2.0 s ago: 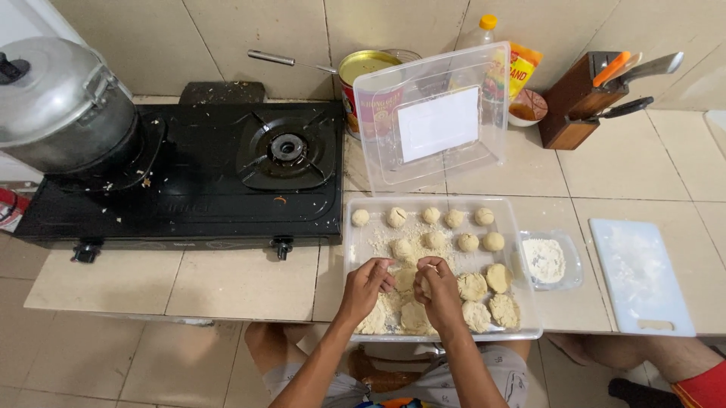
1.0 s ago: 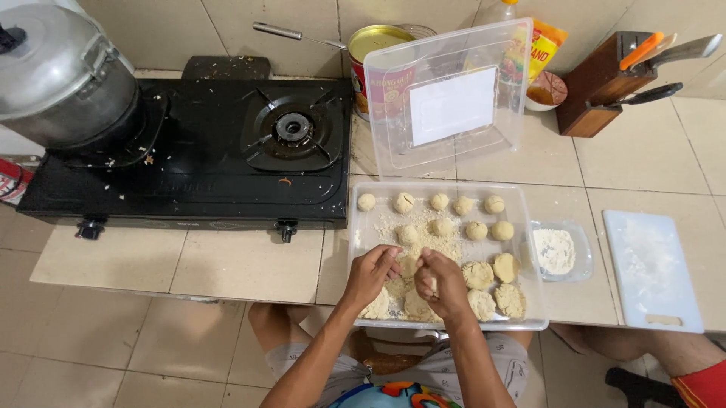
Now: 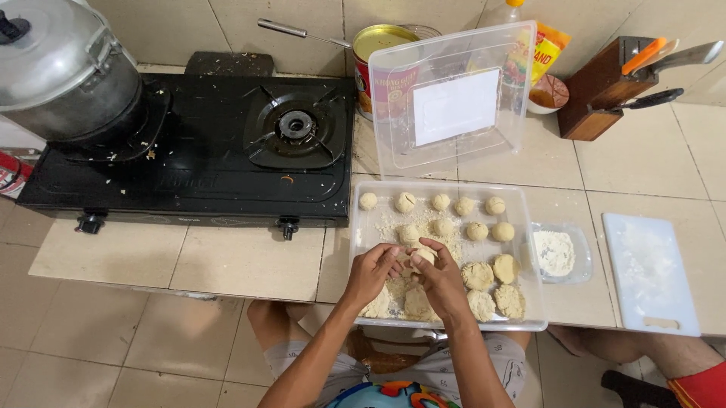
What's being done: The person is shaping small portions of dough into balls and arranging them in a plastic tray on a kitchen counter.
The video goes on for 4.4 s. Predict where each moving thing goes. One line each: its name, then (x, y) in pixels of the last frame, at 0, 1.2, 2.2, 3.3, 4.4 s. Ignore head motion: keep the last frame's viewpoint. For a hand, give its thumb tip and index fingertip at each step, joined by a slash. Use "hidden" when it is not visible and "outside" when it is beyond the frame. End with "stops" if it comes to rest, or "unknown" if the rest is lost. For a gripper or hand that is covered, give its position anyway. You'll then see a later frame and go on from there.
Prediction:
small pale dough ball: (423, 257) (420, 258) (426, 257) (406, 267) (395, 268)
left hand: (396, 250)/(403, 251) (398, 253)/(405, 252) (397, 255)/(404, 252) (408, 279)/(413, 252) (412, 275)/(398, 268)
right hand: (413, 258)/(420, 241) (406, 264)/(415, 244) (410, 262)/(419, 247) (404, 263)/(395, 255) (414, 262)/(408, 288)

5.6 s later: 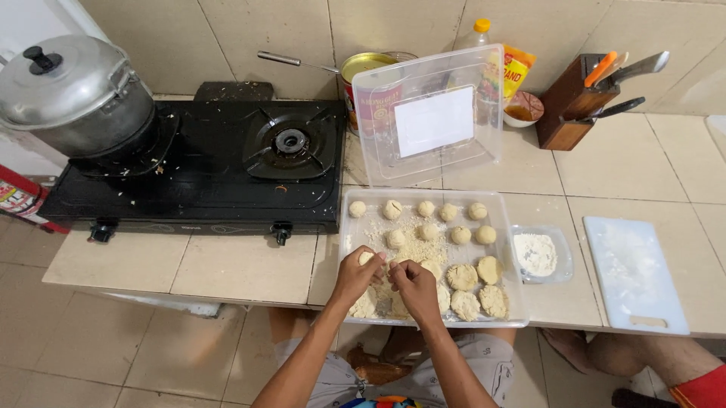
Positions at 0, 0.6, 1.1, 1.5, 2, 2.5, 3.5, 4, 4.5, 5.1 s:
small pale dough ball: (366, 260) (362, 258) (371, 260) (373, 260) (376, 261) (369, 273) (368, 274) (367, 265) (364, 261) (383, 254)
left hand: (387, 255)/(382, 261) (370, 257)/(374, 256) (375, 241)/(375, 246) (371, 247)/(372, 228) (380, 242)/(378, 242) (375, 239)/(382, 243) (375, 239)/(378, 248) (370, 242)/(372, 243) (358, 229)/(367, 235) (385, 250)/(385, 233)
right hand: (394, 264)/(391, 278) (389, 265)/(391, 284) (390, 264)/(391, 283) (390, 266)/(390, 283) (391, 265)/(389, 281) (390, 267)/(391, 284) (390, 268)/(390, 284) (391, 267)/(390, 284) (390, 267)/(386, 281) (401, 260)/(396, 260)

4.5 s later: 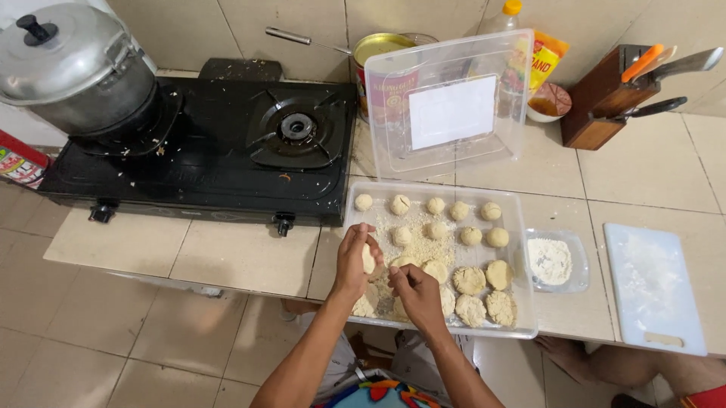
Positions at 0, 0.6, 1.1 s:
small pale dough ball: (368, 258) (388, 253) (402, 265)
left hand: (363, 224)/(372, 230) (391, 249)/(392, 231) (410, 274)/(410, 249)
right hand: (394, 266)/(389, 281) (407, 260)/(401, 258) (412, 256)/(397, 251)

